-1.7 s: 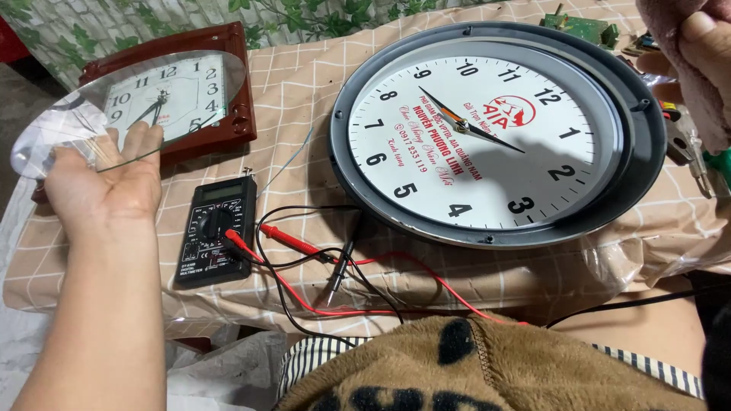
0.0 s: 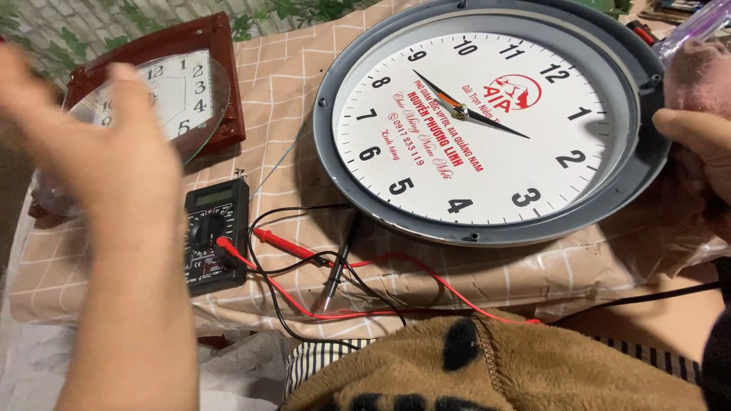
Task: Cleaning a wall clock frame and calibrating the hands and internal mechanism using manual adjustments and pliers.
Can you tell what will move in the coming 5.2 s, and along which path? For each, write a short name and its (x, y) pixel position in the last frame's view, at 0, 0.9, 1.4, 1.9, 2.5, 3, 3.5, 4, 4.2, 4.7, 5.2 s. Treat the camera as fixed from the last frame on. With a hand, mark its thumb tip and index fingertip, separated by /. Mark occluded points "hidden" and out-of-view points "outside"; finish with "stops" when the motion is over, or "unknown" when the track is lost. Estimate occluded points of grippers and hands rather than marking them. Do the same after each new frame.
cream and gray clock frame ring: (472, 235) (469, 229) (479, 216) (461, 192) (422, 196) (415, 196) (413, 165) (451, 134) (411, 133) (405, 165) (441, 145)
pink cleaning cloth: (699, 103) outside outside (656, 96) (713, 71) (672, 45) (625, 41) (595, 70) (668, 46) (701, 37) (662, 38)
left hand: (136, 79)/(83, 74) (238, 47)/(276, 44) (166, 4)/outside outside outside outside/(132, 6) outside unknown
right hand: (658, 120)/(662, 156) outside/(684, 58) outside/(681, 30) (632, 101)/(596, 81) (713, 15)/(675, 29) outside (639, 10)/(643, 18) (573, 56)/(559, 38) outside outside outside

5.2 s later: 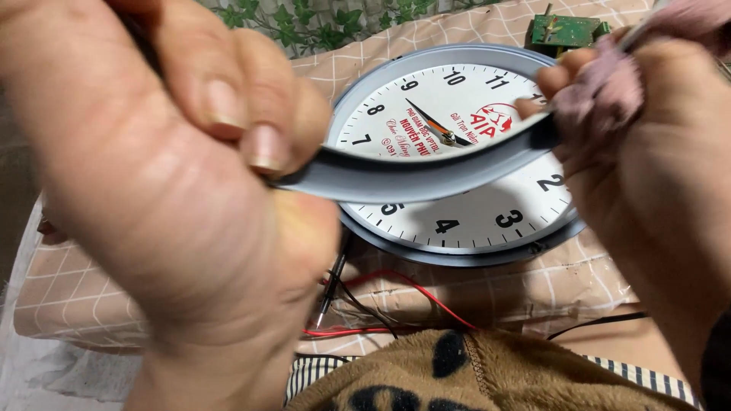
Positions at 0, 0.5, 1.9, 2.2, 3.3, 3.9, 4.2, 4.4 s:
cream and gray clock frame ring: (417, 180) (376, 199) (386, 203) (393, 187) (378, 194) (371, 225) (382, 206) (398, 198)
pink cleaning cloth: (605, 91) (583, 125) (633, 94) (583, 114) (611, 116) (681, 77) (611, 104) (631, 98)
left hand: (134, 86)/(233, 136) (127, 67)/(265, 90) outside/(97, 77) outside/(141, 114) (89, 9)/(165, 49) outside/(37, 43) outside/(85, 28) unknown
right hand: (611, 61)/(597, 47) (574, 103)/(565, 86) (666, 30)/(617, 40) (602, 74)/(582, 55) (628, 70)/(629, 47) (718, 2)/(667, 15) (620, 73)/(605, 53) (650, 64)/(621, 49)

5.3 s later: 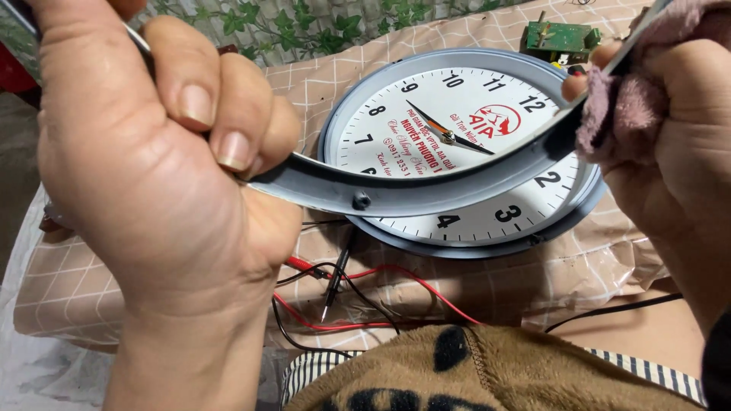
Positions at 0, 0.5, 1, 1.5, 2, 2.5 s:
cream and gray clock frame ring: (411, 198) (437, 206) (435, 182) (417, 202) (430, 196) (392, 201)
pink cleaning cloth: (626, 108) (629, 106) (579, 143) (619, 123) (561, 149) (684, 90)
left hand: (31, 3)/(144, 47) (77, 140)/(180, 126) (188, 4)/(264, 27) outside/(190, 43) unknown
right hand: (645, 46)/(617, 44) (633, 60)/(604, 58) (571, 119)/(573, 97) (640, 75)/(620, 70) (555, 111)/(548, 99) (718, 43)/(684, 30)

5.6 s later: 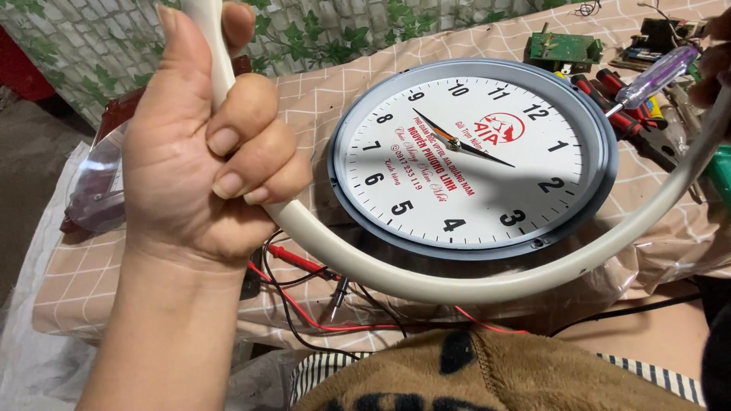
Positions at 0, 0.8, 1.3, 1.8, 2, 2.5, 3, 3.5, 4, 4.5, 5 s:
cream and gray clock frame ring: (457, 290) (509, 401) (399, 383) (476, 209) (455, 190) (418, 178) (449, 149) (443, 79) outside (462, 59) outside
pink cleaning cloth: hidden hidden (391, 52) (649, 77) (619, 69) (583, 80) (629, 77) outside (595, 98) (684, 52) (634, 53)
left hand: (172, 23)/(241, 18) (304, 124)/(350, 137) (350, 138)/(390, 163) (263, 159)/(303, 166) (237, 148)/(280, 154) (203, 149)/(249, 152) (228, 101)/(271, 124) outside/(243, 10) outside/(278, 25) outside/(289, 23) outside

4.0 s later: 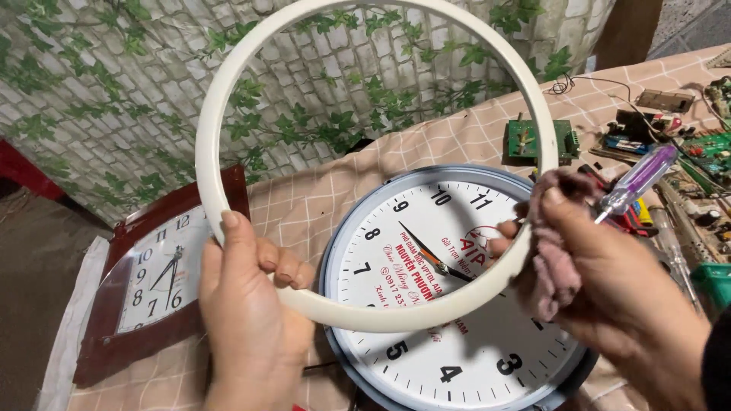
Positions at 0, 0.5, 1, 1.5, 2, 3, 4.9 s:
cream and gray clock frame ring: (377, 162) (422, 230) (389, 177) (411, 215) (422, 218) (419, 184) (143, 293)
pink cleaning cloth: (556, 245) (633, 206) (583, 216) (604, 216) (624, 191) (642, 172) hidden
left hand: (231, 210)/(246, 237) (242, 203)/(260, 212) (224, 188)/(229, 203) (221, 198)/(236, 210) (252, 206)/(253, 220) (207, 181)/(233, 205) (73, 334)/(65, 355)
right hand: (551, 191)/(518, 211) (595, 162)/(580, 186) (570, 165)/(554, 177) (581, 168)/(570, 181) (599, 141)/(578, 158) (625, 123)/(596, 134) unknown

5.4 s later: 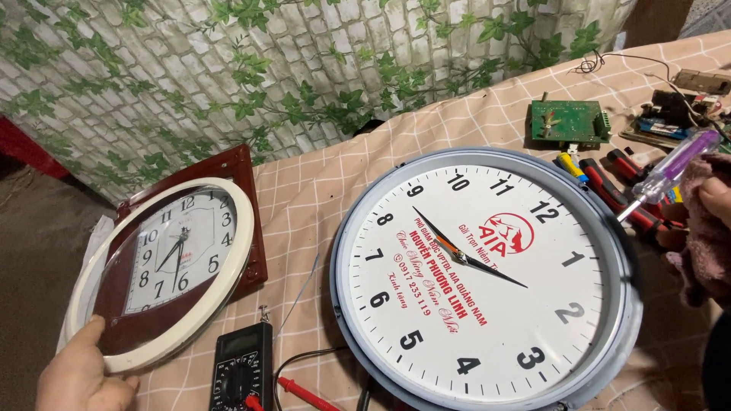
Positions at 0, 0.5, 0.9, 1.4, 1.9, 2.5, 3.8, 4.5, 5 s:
pink cleaning cloth: hidden (689, 212) (499, 222) (451, 166) (342, 252) (338, 274) (520, 197) (391, 333) (591, 171)
left hand: (106, 331)/(92, 321) (124, 281)/(57, 280) (358, 292)/(314, 253) (365, 321)/(322, 279) (358, 322)/(321, 280) (350, 310)/(323, 281) (338, 309)/(320, 282) (341, 312)/(322, 280) (345, 306)/(322, 281)

